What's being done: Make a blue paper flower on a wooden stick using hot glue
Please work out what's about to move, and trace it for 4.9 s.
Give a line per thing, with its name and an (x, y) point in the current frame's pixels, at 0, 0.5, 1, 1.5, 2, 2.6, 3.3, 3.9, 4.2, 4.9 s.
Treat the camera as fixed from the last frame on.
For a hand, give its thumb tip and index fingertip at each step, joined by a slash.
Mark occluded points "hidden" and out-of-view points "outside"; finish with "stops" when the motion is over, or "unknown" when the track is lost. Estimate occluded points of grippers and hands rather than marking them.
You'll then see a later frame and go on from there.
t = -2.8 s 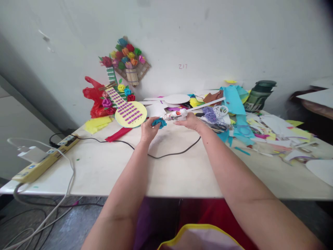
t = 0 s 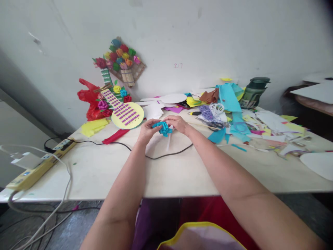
left hand: (163, 127)/(160, 123) (164, 127)/(160, 123) (164, 128)/(162, 124) (165, 130)/(164, 125) (165, 130)/(164, 126) (165, 130)/(164, 124) (166, 128)/(163, 122) (158, 122)/(155, 117) (159, 123)/(155, 117) (165, 129)/(162, 120)
right hand: (167, 122)/(162, 123) (167, 122)/(162, 124) (166, 124)/(165, 124) (167, 125)/(167, 125) (168, 125)/(167, 125) (168, 126)/(167, 125) (169, 123)/(166, 122) (166, 123)/(164, 122) (166, 121)/(166, 121) (168, 115)/(166, 118)

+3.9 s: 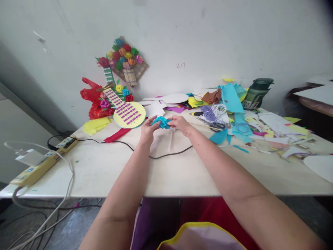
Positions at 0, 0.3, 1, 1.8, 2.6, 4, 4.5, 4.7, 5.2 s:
blue paper flower: (162, 122) (164, 123) (169, 127) (166, 126) (160, 122) (164, 126) (165, 128) (164, 128) (162, 131)
left hand: (160, 122)/(156, 117) (161, 123)/(157, 116) (167, 129)/(164, 119) (166, 128)/(163, 118) (160, 124)/(156, 116) (165, 129)/(163, 121) (165, 130)/(162, 124) (164, 127)/(161, 124) (163, 126)/(163, 127)
right hand: (168, 123)/(166, 122) (168, 121)/(168, 121) (170, 115)/(168, 118) (173, 123)/(170, 119) (194, 125)/(196, 121) (170, 120)/(166, 119) (169, 123)/(165, 120) (169, 122)/(164, 119) (166, 125)/(161, 122)

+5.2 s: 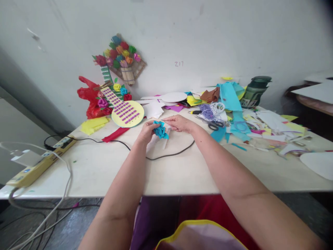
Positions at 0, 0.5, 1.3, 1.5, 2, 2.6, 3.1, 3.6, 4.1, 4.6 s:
right hand: (164, 123)/(160, 121) (165, 124)/(160, 122) (164, 124)/(157, 122) (164, 124)/(157, 122) (164, 125)/(157, 121) (163, 123)/(163, 127) (163, 123)/(160, 124) stops

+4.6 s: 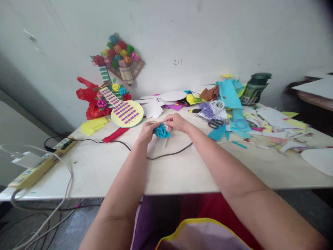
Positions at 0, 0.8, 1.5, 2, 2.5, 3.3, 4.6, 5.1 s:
thin wooden stick: (166, 122) (165, 121) (166, 120) (166, 120) (166, 120) (166, 122) (173, 122) (173, 121)
left hand: (162, 123)/(161, 126) (158, 117)/(157, 125) (159, 119)/(155, 124) (158, 119)/(154, 123) (150, 114)/(153, 121) (154, 118)/(154, 123) (157, 120)/(157, 123) (158, 124)/(157, 126)

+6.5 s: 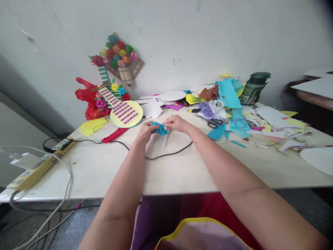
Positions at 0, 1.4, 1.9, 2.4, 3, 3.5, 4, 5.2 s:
left hand: (160, 127)/(158, 126) (157, 124)/(156, 125) (156, 125)/(156, 126) (155, 126)/(155, 128) (153, 123)/(152, 125) (154, 120)/(152, 124) (156, 121)/(152, 126) (159, 123)/(156, 128)

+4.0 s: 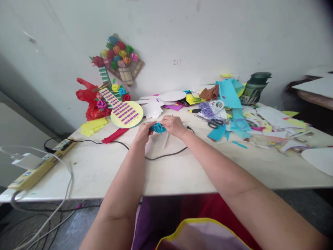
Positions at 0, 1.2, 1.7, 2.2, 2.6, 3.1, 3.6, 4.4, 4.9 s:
blue paper flower: (158, 128) (161, 129) (161, 128) (160, 127) (159, 123) (159, 123) (160, 125) (151, 123) (150, 123)
white hot glue gun: (169, 133) (169, 133) (169, 133) (169, 133) (169, 133) (169, 133) (169, 133) (170, 122) (170, 124)
thin wooden stick: (172, 122) (170, 123) (170, 123) (170, 122) (167, 120) (168, 120) (168, 120) (199, 117) (199, 117)
left hand: (156, 121)/(153, 126) (159, 123)/(157, 128) (160, 123)/(157, 128) (156, 121)/(155, 124) (162, 126)/(161, 124) (162, 126)/(160, 124) (151, 116)/(157, 123) (140, 113)/(145, 121) (139, 114)/(143, 123)
right hand: (162, 123)/(159, 126) (163, 125)/(159, 125) (163, 125)/(160, 125) (164, 123)/(160, 123) (164, 122)/(160, 122) (164, 121)/(160, 122) (165, 122)/(162, 122) (172, 122)/(173, 119) (176, 128)/(178, 122)

